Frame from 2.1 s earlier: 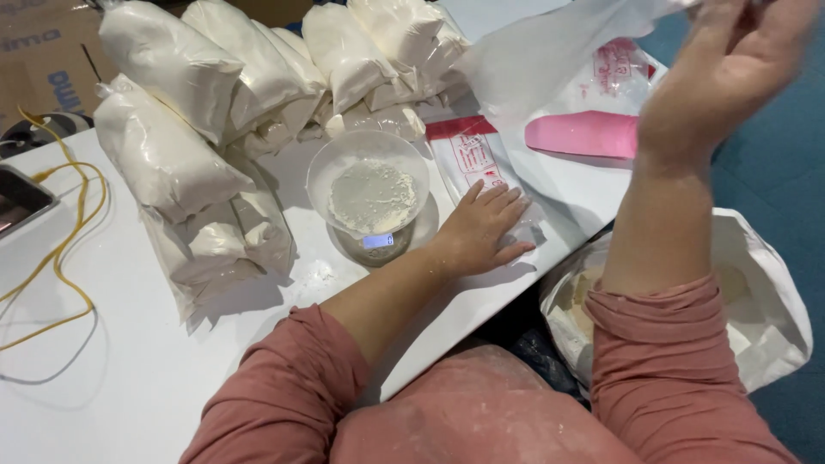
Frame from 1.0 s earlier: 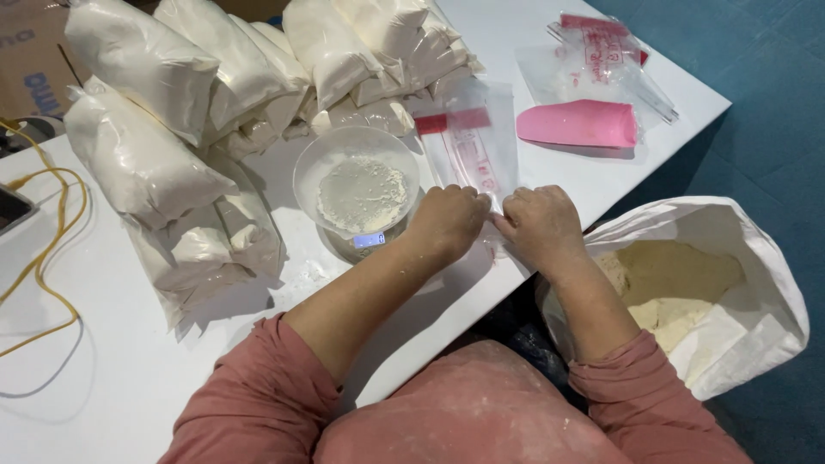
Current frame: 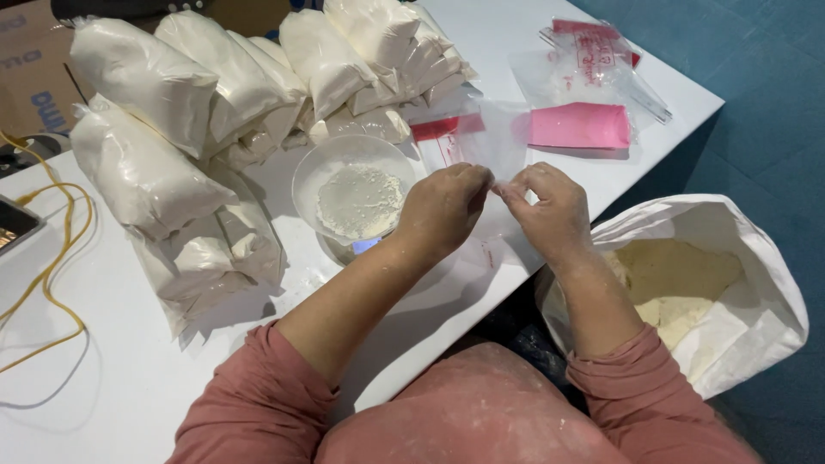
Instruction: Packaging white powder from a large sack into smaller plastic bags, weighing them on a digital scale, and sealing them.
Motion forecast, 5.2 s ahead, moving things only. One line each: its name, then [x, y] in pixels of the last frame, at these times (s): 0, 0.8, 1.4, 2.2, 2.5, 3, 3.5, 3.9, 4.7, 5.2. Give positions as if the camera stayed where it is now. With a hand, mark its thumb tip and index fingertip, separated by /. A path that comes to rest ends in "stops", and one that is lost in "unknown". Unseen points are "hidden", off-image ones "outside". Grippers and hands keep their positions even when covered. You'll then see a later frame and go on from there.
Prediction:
clear plastic bag: [494, 148] [491, 165] [501, 150] [497, 167] [475, 170] [491, 169] [491, 147] [491, 151] [496, 163] [503, 159]
left hand: [480, 190]/[484, 185] [495, 198]/[478, 198] [478, 178]/[478, 161] [480, 162]/[467, 159] [448, 153]/[441, 136] [473, 180]/[470, 125] [467, 179]/[498, 129] [470, 181]/[477, 128] [464, 151]/[461, 96] [474, 190]/[483, 137]
right hand: [494, 184]/[516, 198] [496, 180]/[500, 183] [505, 166]/[505, 173] [531, 161]/[533, 145] [501, 185]/[507, 160] [511, 148]/[527, 130] [497, 175]/[510, 162] [486, 162]/[515, 162] [528, 147]/[529, 141] [531, 147]/[542, 131]

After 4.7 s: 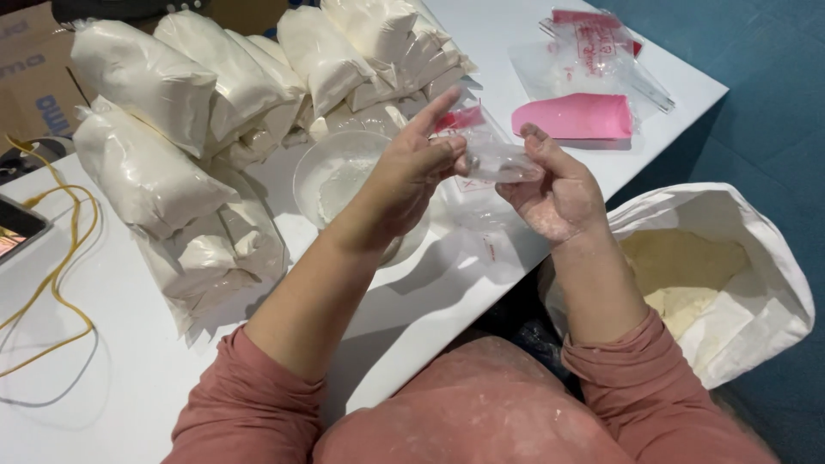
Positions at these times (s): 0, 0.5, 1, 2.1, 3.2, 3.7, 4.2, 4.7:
clear plastic bag: [496, 157] [503, 154] [501, 154] [499, 152] [549, 165] [660, 271] [628, 303] [619, 301]
left hand: [463, 146]/[460, 91] [475, 185]/[482, 132] [462, 179]/[479, 116] [461, 170]/[446, 177] [549, 179]/[506, 206] [655, 243]/[617, 263] [626, 294]/[619, 279] [617, 278]/[614, 280]
right hand: [528, 141]/[529, 135] [531, 141]/[542, 124] [530, 164]/[539, 146] [535, 144]/[550, 136] [546, 194]/[553, 192] [698, 240]/[685, 244] [606, 272]/[617, 257] [602, 263]/[612, 264]

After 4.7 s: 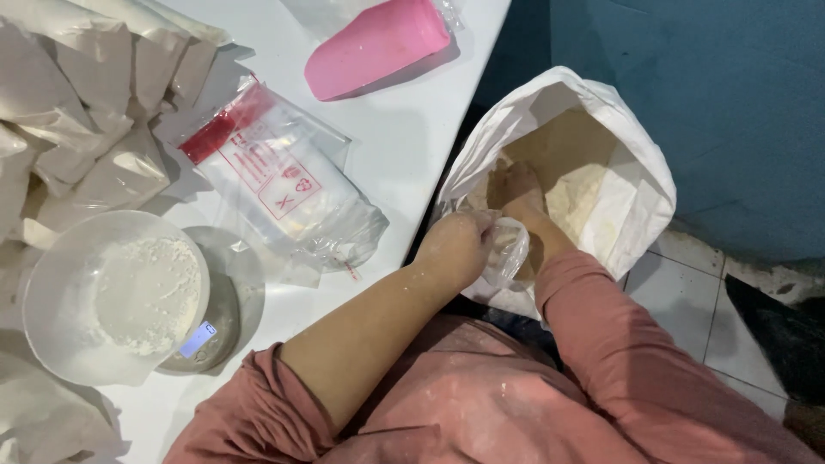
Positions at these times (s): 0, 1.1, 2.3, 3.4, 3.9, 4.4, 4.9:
clear plastic bag: [504, 251] [509, 234] [512, 238] [493, 243] [493, 233] stops
small flour-coated scoop: hidden [528, 213] hidden [525, 184] [528, 188] [531, 192] [504, 180]
left hand: [492, 228]/[492, 228] [491, 219]/[485, 203] [501, 215]/[497, 208] [474, 228]/[469, 235] [479, 212]/[475, 221] [484, 228]/[479, 215] [498, 223]/[493, 220]
right hand: [493, 182]/[504, 176] [542, 180]/[549, 182] [519, 205]/[519, 187] [543, 171]/[550, 173] [535, 207]/[538, 209] [556, 177]/[559, 176] [516, 212]/[516, 207]

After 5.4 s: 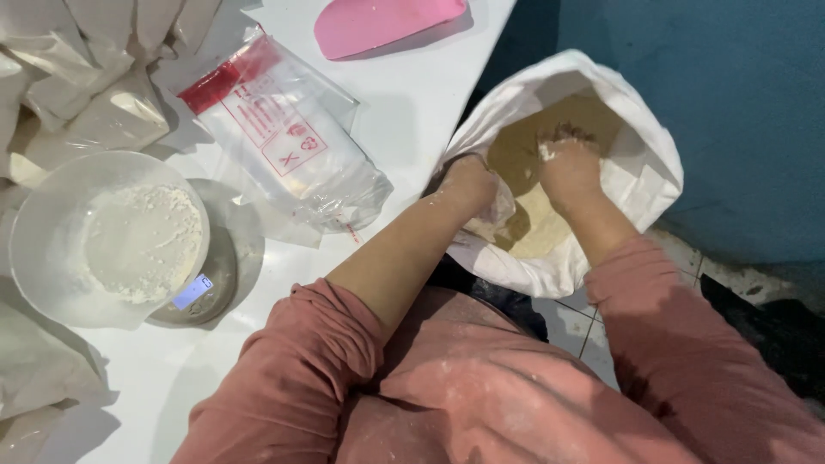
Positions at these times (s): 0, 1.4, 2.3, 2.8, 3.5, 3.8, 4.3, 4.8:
clear plastic bag: [495, 210] [485, 217] [494, 202] [492, 198] [484, 211] [500, 184] [499, 186] [506, 175]
small flour-coated scoop: hidden [505, 152] [511, 219] [548, 184] [555, 143] [559, 121] [538, 175] [525, 211]
left hand: [487, 181]/[479, 186] [494, 182]/[494, 165] [482, 165]/[487, 154] [480, 168]/[483, 145] [504, 159]/[502, 143] [492, 160]/[488, 145] [484, 157]/[488, 136] [490, 145]/[498, 121]
right hand: [547, 149]/[548, 163] [515, 171]/[517, 174] [517, 193]/[519, 194] [556, 161]/[555, 167] [506, 160]/[513, 160] [551, 129]/[566, 138] [501, 211]/[508, 198] [542, 194]/[542, 195]

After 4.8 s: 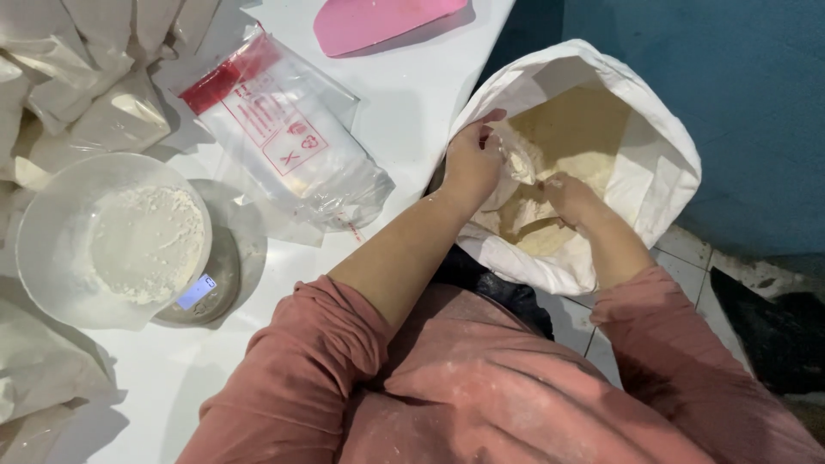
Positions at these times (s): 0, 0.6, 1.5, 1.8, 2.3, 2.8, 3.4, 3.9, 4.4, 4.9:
clear plastic bag: [508, 170] [498, 191] [508, 178] [507, 176] [514, 168] [502, 189] [509, 182] [512, 166] [504, 187] [505, 182]
small flour-coated scoop: [528, 206] [550, 157] [520, 203] [512, 214] [548, 201] [539, 150] [525, 191] [516, 218] [565, 161] [513, 136]
left hand: [492, 140]/[500, 115] [491, 148]/[496, 124] [490, 146]/[497, 124] [494, 148]/[496, 132] [495, 146]/[501, 125] stops
right hand: [547, 189]/[547, 190] [568, 132]/[574, 131] [565, 145]/[576, 152] [534, 210]/[535, 211] [561, 171]/[558, 176] [560, 123]/[567, 119] [556, 135]/[569, 135] [528, 200]/[534, 195] [591, 132]/[585, 137] [526, 140]/[537, 143]

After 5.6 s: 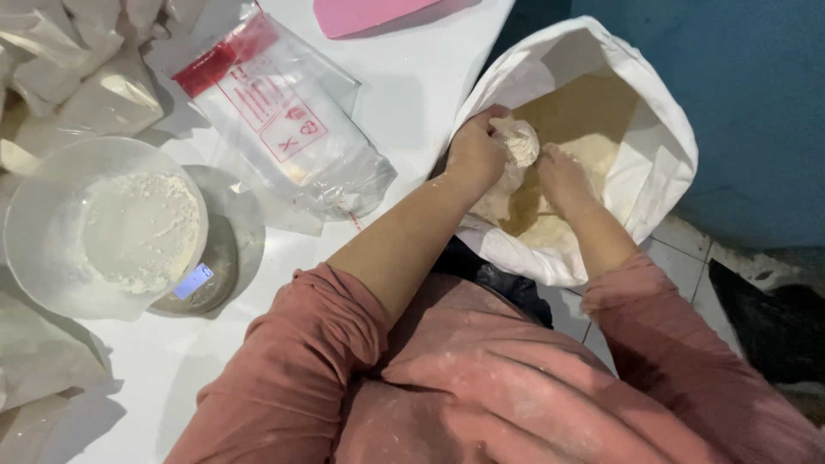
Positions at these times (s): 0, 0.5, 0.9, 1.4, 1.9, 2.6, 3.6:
clear plastic bag: [508, 161] [522, 159] [523, 161] [527, 165] [582, 152] [604, 145] [661, 136]
left hand: [499, 138]/[508, 115] [501, 131]/[512, 110] [506, 132]/[518, 110] [515, 149]/[526, 118] [570, 206]/[559, 146] [579, 208]/[575, 114] [539, 187]/[545, 170]
right hand: [541, 158]/[540, 152] [561, 135]/[567, 143] [547, 174]/[555, 116] [546, 124]/[544, 147] [653, 91]/[585, 84] [680, 58]/[654, 43] outside

